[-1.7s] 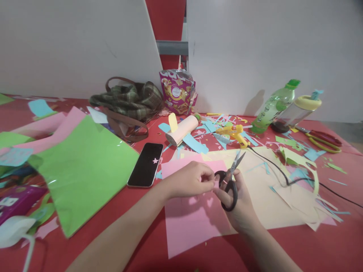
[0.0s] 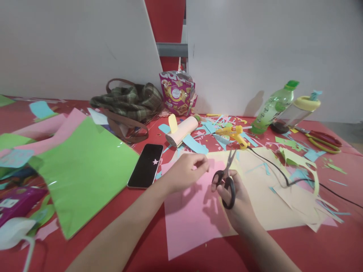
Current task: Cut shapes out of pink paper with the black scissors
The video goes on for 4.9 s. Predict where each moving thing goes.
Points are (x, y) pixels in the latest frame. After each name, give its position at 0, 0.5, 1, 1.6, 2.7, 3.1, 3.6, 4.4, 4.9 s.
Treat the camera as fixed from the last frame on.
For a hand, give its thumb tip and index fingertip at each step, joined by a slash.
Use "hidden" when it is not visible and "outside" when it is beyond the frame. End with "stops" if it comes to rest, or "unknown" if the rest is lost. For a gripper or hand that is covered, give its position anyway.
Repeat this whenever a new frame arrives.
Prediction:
black-handled scissors: (226, 178) (216, 187) (216, 188) (216, 187) (214, 188) (213, 188) (214, 187) (218, 186) (219, 186)
left hand: (209, 164)/(206, 174) (206, 161)/(203, 170) (206, 163)/(205, 173) (207, 163)/(206, 173) (207, 165)/(204, 175) (206, 164)/(202, 174) (207, 165)/(204, 175) (213, 166)/(208, 178) (213, 168)/(210, 181)
right hand: (218, 185)/(226, 182) (217, 195)/(216, 189) (218, 194)/(215, 189) (220, 195)/(215, 191) (215, 196)/(216, 193) (215, 195)/(216, 194) (215, 194)/(216, 193) (222, 192)/(218, 193) (221, 192)/(217, 192)

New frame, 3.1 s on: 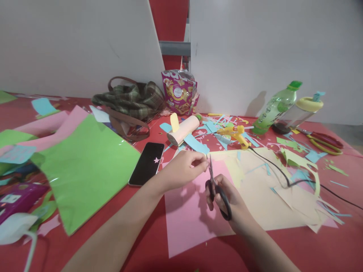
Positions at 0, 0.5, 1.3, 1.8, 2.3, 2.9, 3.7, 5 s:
black-handled scissors: (214, 187) (215, 186) (220, 186) (221, 186) (222, 186) (221, 185) (220, 183) (233, 178)
small pink paper cutout: (209, 162) (210, 162) (216, 163) (217, 164) (218, 164) (218, 163) (218, 163) (218, 180)
left hand: (208, 163)/(204, 173) (209, 165)/(206, 174) (215, 165)/(210, 177) (215, 167)/(212, 180) (218, 168)/(214, 181) (219, 166)/(214, 181) (217, 164)/(210, 177) (214, 179)/(210, 190)
right hand: (217, 194)/(217, 193) (216, 193)/(217, 192) (224, 191)/(219, 192) (223, 191)/(219, 191) (223, 190)/(220, 192) (219, 189)/(221, 191) (216, 187)/(223, 189) (217, 185)/(231, 181)

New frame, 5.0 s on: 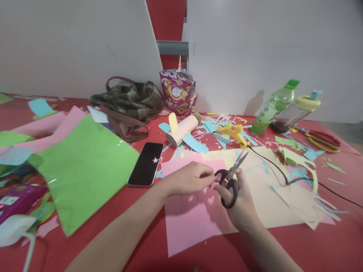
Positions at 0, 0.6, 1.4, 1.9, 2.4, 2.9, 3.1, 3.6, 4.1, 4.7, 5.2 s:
black-handled scissors: (231, 177) (232, 176) (233, 177) (233, 176) (213, 188) stops
small pink paper cutout: (217, 179) (217, 181) (217, 182) (215, 180) (204, 157) (207, 164) (207, 164) stops
left hand: (212, 178)/(208, 189) (216, 181)/(209, 192) (215, 180)/(209, 192) (212, 177)/(208, 188) (203, 156)/(197, 168) (204, 164)/(200, 175) (203, 165)/(198, 176) (201, 165)/(197, 176) (201, 166)/(196, 177) (203, 163)/(200, 177) (203, 166)/(196, 178)
right hand: (216, 184)/(229, 179) (218, 182)/(230, 178) (219, 182)/(232, 179) (219, 181)/(231, 178) (217, 199)/(215, 192) (217, 198)/(215, 192) (216, 199)/(215, 193) (215, 199)/(214, 195) stops

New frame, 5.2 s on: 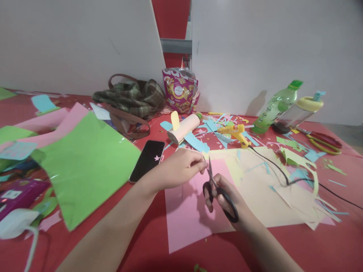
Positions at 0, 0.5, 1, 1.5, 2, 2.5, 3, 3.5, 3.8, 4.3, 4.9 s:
black-handled scissors: (214, 187) (214, 187) (216, 185) (219, 184) (221, 183) (221, 182) (221, 180) (225, 176) (236, 173) (235, 174) (229, 175)
small pink paper cutout: (207, 164) (207, 164) (210, 163) (215, 163) (218, 163) (219, 163) (220, 164) (220, 165) (219, 177) (216, 180) (192, 192)
left hand: (206, 164)/(199, 176) (205, 164)/(198, 176) (209, 163)/(205, 175) (213, 163)/(212, 176) (217, 163)/(214, 178) (218, 163)/(214, 179) (216, 163)/(213, 177) (215, 165)/(212, 176) (219, 176)/(216, 184) (214, 182)/(210, 189) (192, 192)/(193, 193)
right hand: (218, 197)/(218, 194) (218, 196)/(218, 194) (220, 194)/(219, 193) (224, 191)/(222, 189) (224, 190)/(223, 188) (222, 189)/(223, 188) (220, 186)/(224, 188) (222, 181)/(227, 182) (222, 179)/(234, 177) (221, 181)/(233, 179) (217, 184)/(229, 179)

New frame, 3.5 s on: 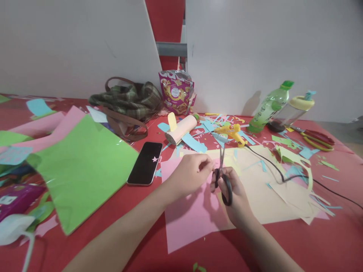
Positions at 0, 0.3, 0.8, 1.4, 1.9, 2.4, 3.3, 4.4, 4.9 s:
black-handled scissors: (222, 175) (231, 171) (231, 172) (225, 174) (220, 174) (219, 174) (217, 179) stops
small pink paper cutout: (216, 164) (216, 175) (213, 179) (190, 192) (203, 188) hidden hidden hidden hidden
left hand: (211, 164)/(208, 175) (216, 174)/(212, 183) (211, 180)/(207, 188) (190, 191)/(191, 193) (204, 188)/(204, 186) (191, 173)/(192, 177) (200, 172)/(199, 179) (204, 168)/(205, 172) (204, 168)/(204, 174)
right hand: (219, 179)/(224, 180) (219, 177)/(230, 175) (218, 179)/(229, 177) (214, 183)/(226, 177) (211, 186)/(220, 179) (214, 178)/(222, 178) (215, 186)/(218, 182) (216, 181)/(219, 180) (216, 181)/(219, 181)

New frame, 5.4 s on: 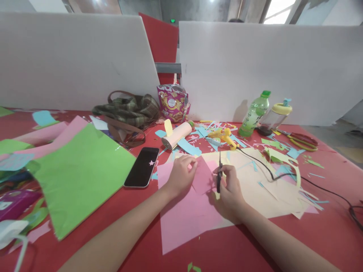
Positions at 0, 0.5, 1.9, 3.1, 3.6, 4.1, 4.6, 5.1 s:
black-handled scissors: (220, 173) (228, 165) (231, 164) (206, 182) (208, 180) (208, 179) (206, 182) (203, 186)
small pink paper rectangle: (203, 175) (208, 166) (209, 169) (204, 147) (211, 153) (209, 156) (206, 160) (206, 164)
left hand: (196, 163)/(197, 168) (196, 163)/(197, 165) (201, 169)/(196, 164) (196, 159)/(192, 158) (202, 165)/(196, 167) (203, 165)/(195, 167) (198, 165)/(197, 158) (193, 168)/(193, 165)
right hand: (216, 178)/(220, 174) (220, 170)/(230, 167) (224, 168)/(234, 166) (207, 184)/(207, 188) (207, 184)/(208, 183) (206, 184)/(209, 186) (204, 187)/(211, 190) (202, 195)/(209, 194)

